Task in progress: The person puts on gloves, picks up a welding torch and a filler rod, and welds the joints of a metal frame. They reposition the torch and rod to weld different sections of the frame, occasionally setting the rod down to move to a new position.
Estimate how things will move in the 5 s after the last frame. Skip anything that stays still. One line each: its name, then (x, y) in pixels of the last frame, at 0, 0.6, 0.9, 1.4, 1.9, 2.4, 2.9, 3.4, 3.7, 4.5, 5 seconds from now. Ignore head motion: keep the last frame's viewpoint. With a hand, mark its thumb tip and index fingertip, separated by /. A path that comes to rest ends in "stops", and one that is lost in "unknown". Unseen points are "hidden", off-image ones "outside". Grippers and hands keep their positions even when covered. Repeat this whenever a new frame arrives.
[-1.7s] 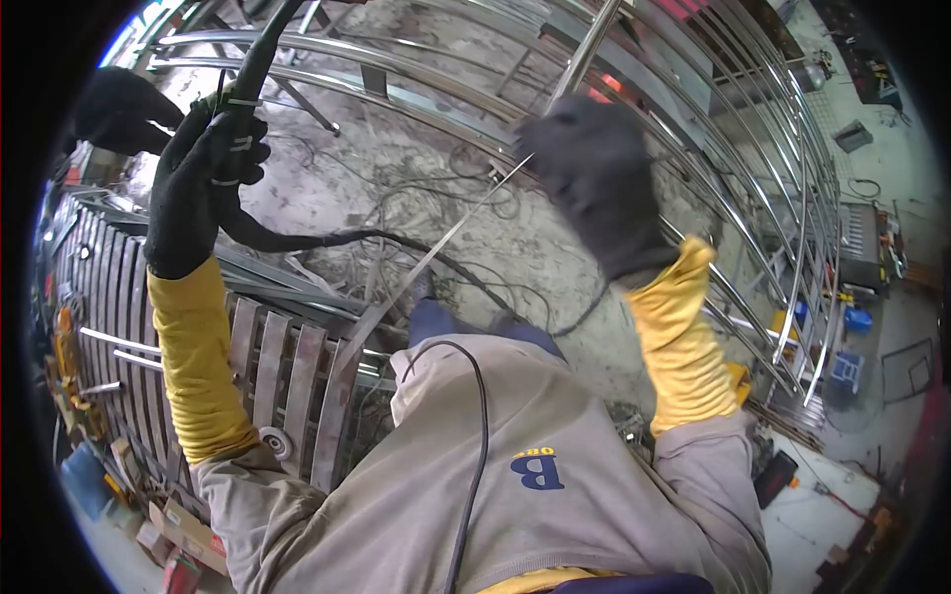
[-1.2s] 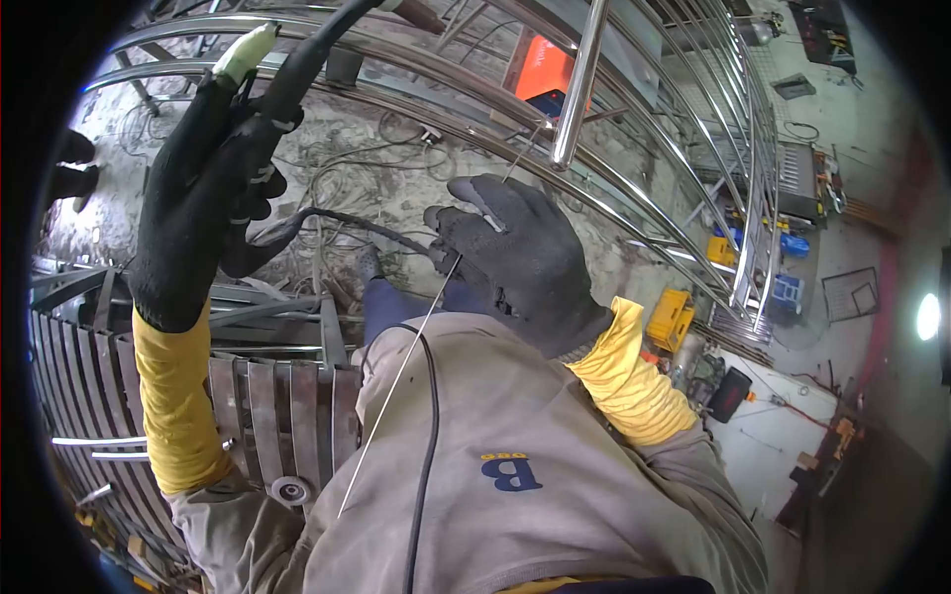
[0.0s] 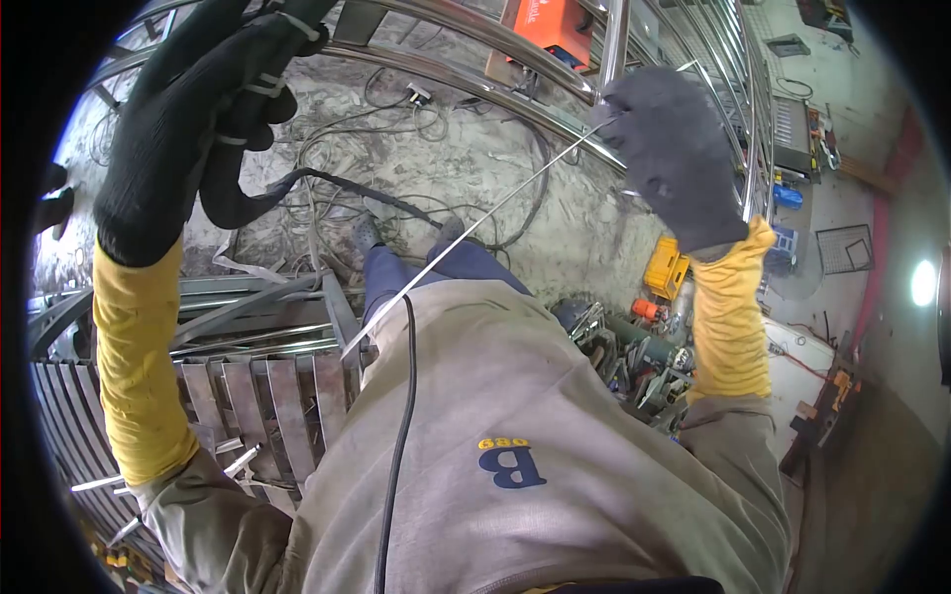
black TIG welding torch: (290, 30) (462, 40) (482, 49) (509, 58) (507, 57) (516, 66) (505, 54) (512, 56) (519, 59) stops
thin metal filler rod: (483, 220) (488, 281) (485, 289) (502, 278) (508, 280) (511, 279) (511, 255) (514, 262) stops
left hand: (236, 42)/(264, 4) (480, 38)/(459, 28) (512, 40)/(472, 7) (550, 52)/(480, 46) (561, 70)/(537, 61) (545, 66)/(515, 69) (538, 43)/(494, 47) (525, 65)/(505, 67) (512, 79)/(496, 39) (530, 85)/(519, 48) (537, 82)/(524, 76)
right hand: (604, 135)/(595, 117) (522, 224)/(536, 195) (519, 240)/(526, 207) (523, 246)/(530, 213) (531, 242)/(536, 209) (522, 253)/(532, 207) (529, 219)/(535, 179) (530, 215)/(547, 174) stops

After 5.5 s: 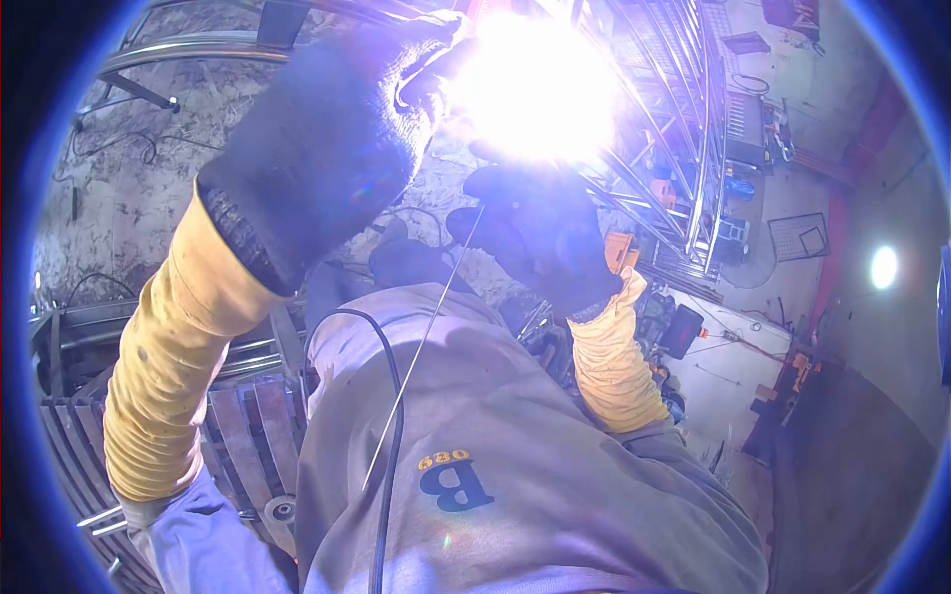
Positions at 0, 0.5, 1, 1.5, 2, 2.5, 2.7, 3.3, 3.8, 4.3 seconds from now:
black TIG welding torch: (443, 62) (458, 50) (455, 61) (464, 67) (460, 43) (457, 35) (458, 34) (445, 28) (457, 30) (456, 36)
thin metal filler rod: (449, 285) (453, 287) (449, 286) (447, 298) (447, 282) (435, 284) (431, 291) (425, 294) stops
left hand: (410, 83)/(443, 27) (469, 74)/(467, 57) (418, 102)/(432, 53) (435, 95)/(459, 28) (497, 42)/(443, 69) (458, 36)/(424, 38) (448, 32)/(404, 16) (461, 30)/(437, 30) (488, 24)/(438, 47) (491, 32)/(442, 56)
right hand: (476, 225)/(481, 174) (470, 226)/(488, 184) (465, 230)/(482, 187) (466, 246)/(475, 201) (473, 224)/(480, 180) (460, 215)/(483, 168) (457, 215)/(482, 165) (474, 218)/(471, 163) (456, 220)/(481, 169) (456, 220)/(480, 170)

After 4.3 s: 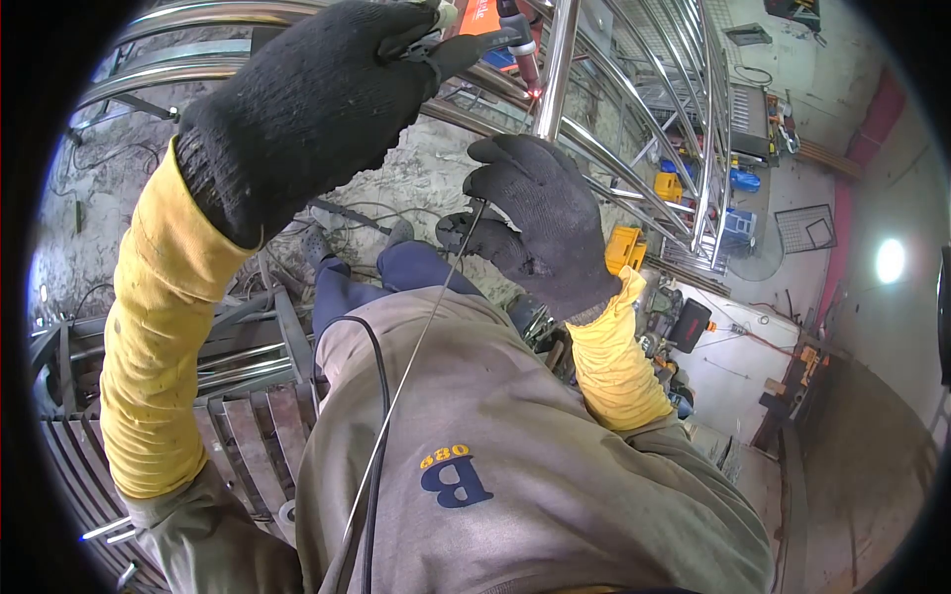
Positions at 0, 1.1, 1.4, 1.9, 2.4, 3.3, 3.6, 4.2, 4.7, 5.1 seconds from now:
black TIG welding torch: (449, 58) (446, 63) (432, 68) (447, 61) (443, 69) (442, 75) (456, 74) (453, 74) (259, 30) (139, 93)
thin metal filler rod: (432, 315) (437, 311) (438, 309) (435, 313) (438, 310) (434, 310) (438, 326) (421, 339) (613, 338) (717, 334)
left hand: (484, 54)/(436, 77) (440, 87)/(431, 40) (430, 88)/(431, 40) (442, 90)/(441, 49) (433, 94)/(434, 43) (414, 95)/(460, 23) (430, 94)/(438, 60) (460, 101)/(461, 80) (266, 8)/outside unknown
right hand: (459, 236)/(481, 187) (465, 235)/(482, 183) (495, 230)/(485, 189) (466, 227)/(480, 178) (464, 233)/(482, 183) (484, 241)/(480, 177) (474, 259)/(470, 209) (463, 270)/(481, 238) (532, 256)/(552, 247) (614, 303)/(621, 305)

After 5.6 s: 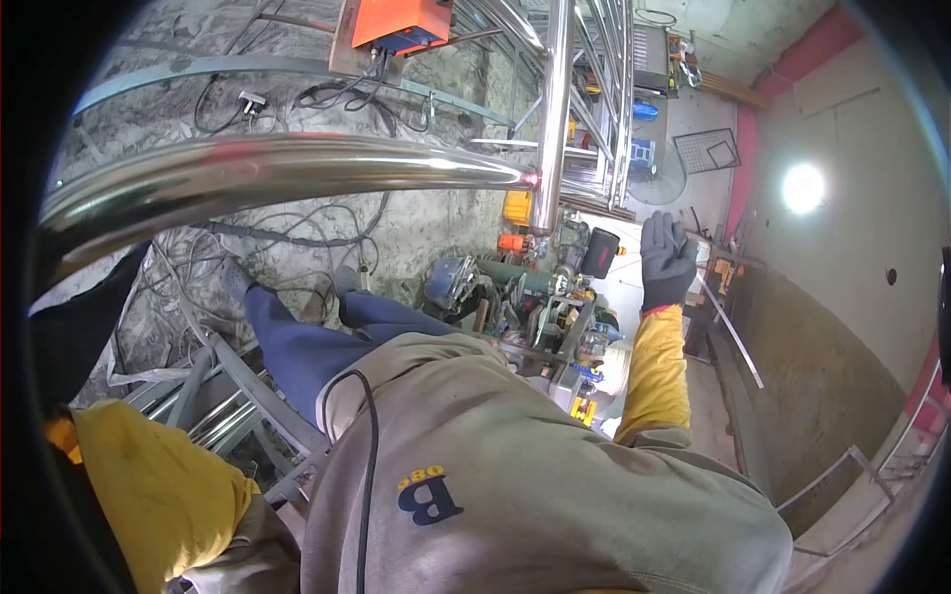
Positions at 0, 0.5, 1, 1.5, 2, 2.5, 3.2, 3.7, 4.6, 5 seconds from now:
black TIG welding torch: hidden hidden hidden hidden (480, 201) (495, 179) (493, 180) (496, 200) (500, 196) (509, 197)
thin metal filler rod: (716, 304) (684, 267) (662, 277) (665, 252) (477, 415) (469, 404) (458, 395) (457, 405) (454, 406) (456, 414)
right hand: (697, 239)/(676, 222) (662, 190)/(646, 178) (631, 202)/(628, 191) (638, 218)/(643, 205) (508, 324)/(506, 317) (501, 299)/(500, 286) (501, 289)/(503, 267) (495, 292)/(498, 272) stops

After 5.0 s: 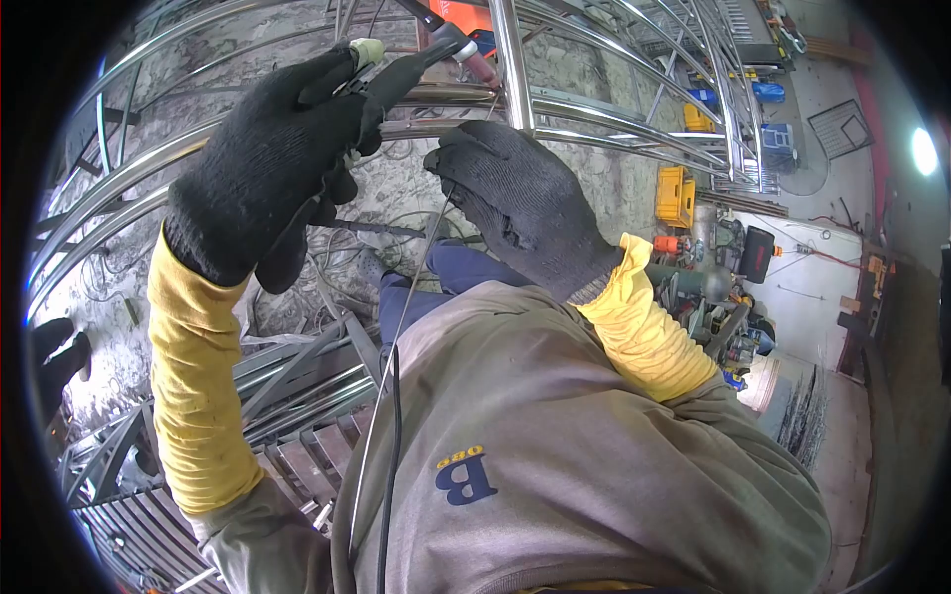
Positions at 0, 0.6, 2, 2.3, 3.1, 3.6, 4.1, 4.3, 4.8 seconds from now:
black TIG welding torch: (383, 92) (379, 92) (380, 94) (381, 94) (384, 92) (380, 96) (380, 96) (382, 95) (145, 63)
thin metal filler rod: (407, 304) (410, 302) (406, 307) (407, 306) (416, 336) (424, 349) (425, 350) (426, 350) (713, 275)
left hand: (367, 104)/(361, 61) (366, 107)/(362, 72) (365, 109)/(360, 61) (360, 113)/(361, 62) (376, 113)/(379, 56) (369, 112)/(359, 65) (346, 116)/(362, 62) (353, 119)/(367, 71) (177, 20)/outside
right hand: (456, 190)/(435, 164) (459, 191)/(437, 163) (455, 193)/(434, 168) (456, 194)/(435, 169) (448, 245)/(421, 213) (473, 246)/(461, 223) (487, 244)/(464, 217) (497, 246)/(469, 216) (616, 250)/(621, 245)

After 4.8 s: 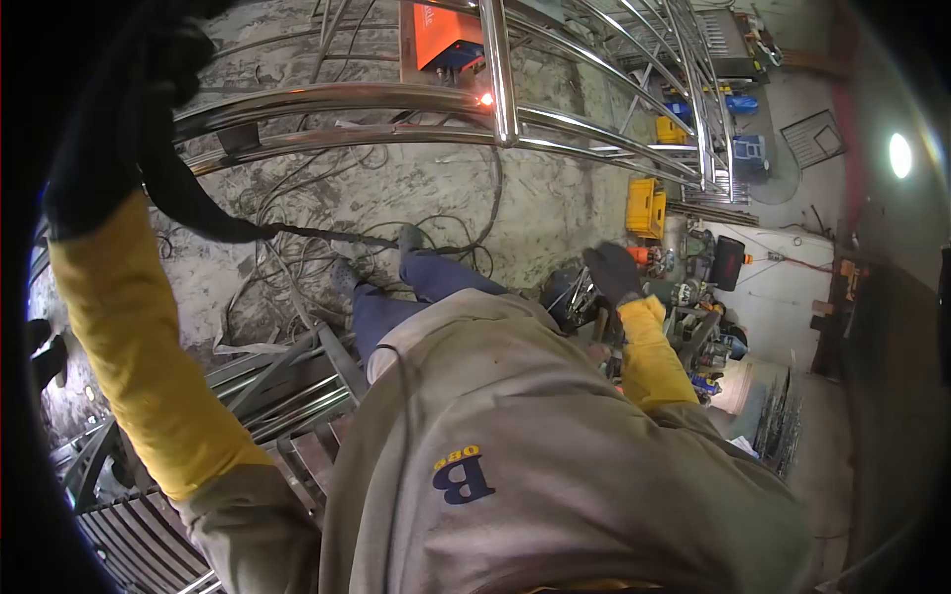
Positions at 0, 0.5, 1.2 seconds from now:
black TIG welding torch: (156, 37) (130, 66) outside
thin metal filler rod: (687, 277) (783, 249) (700, 171)
right hand: (590, 257)/(594, 253) (752, 234)/(744, 221) (681, 118)/(668, 118)

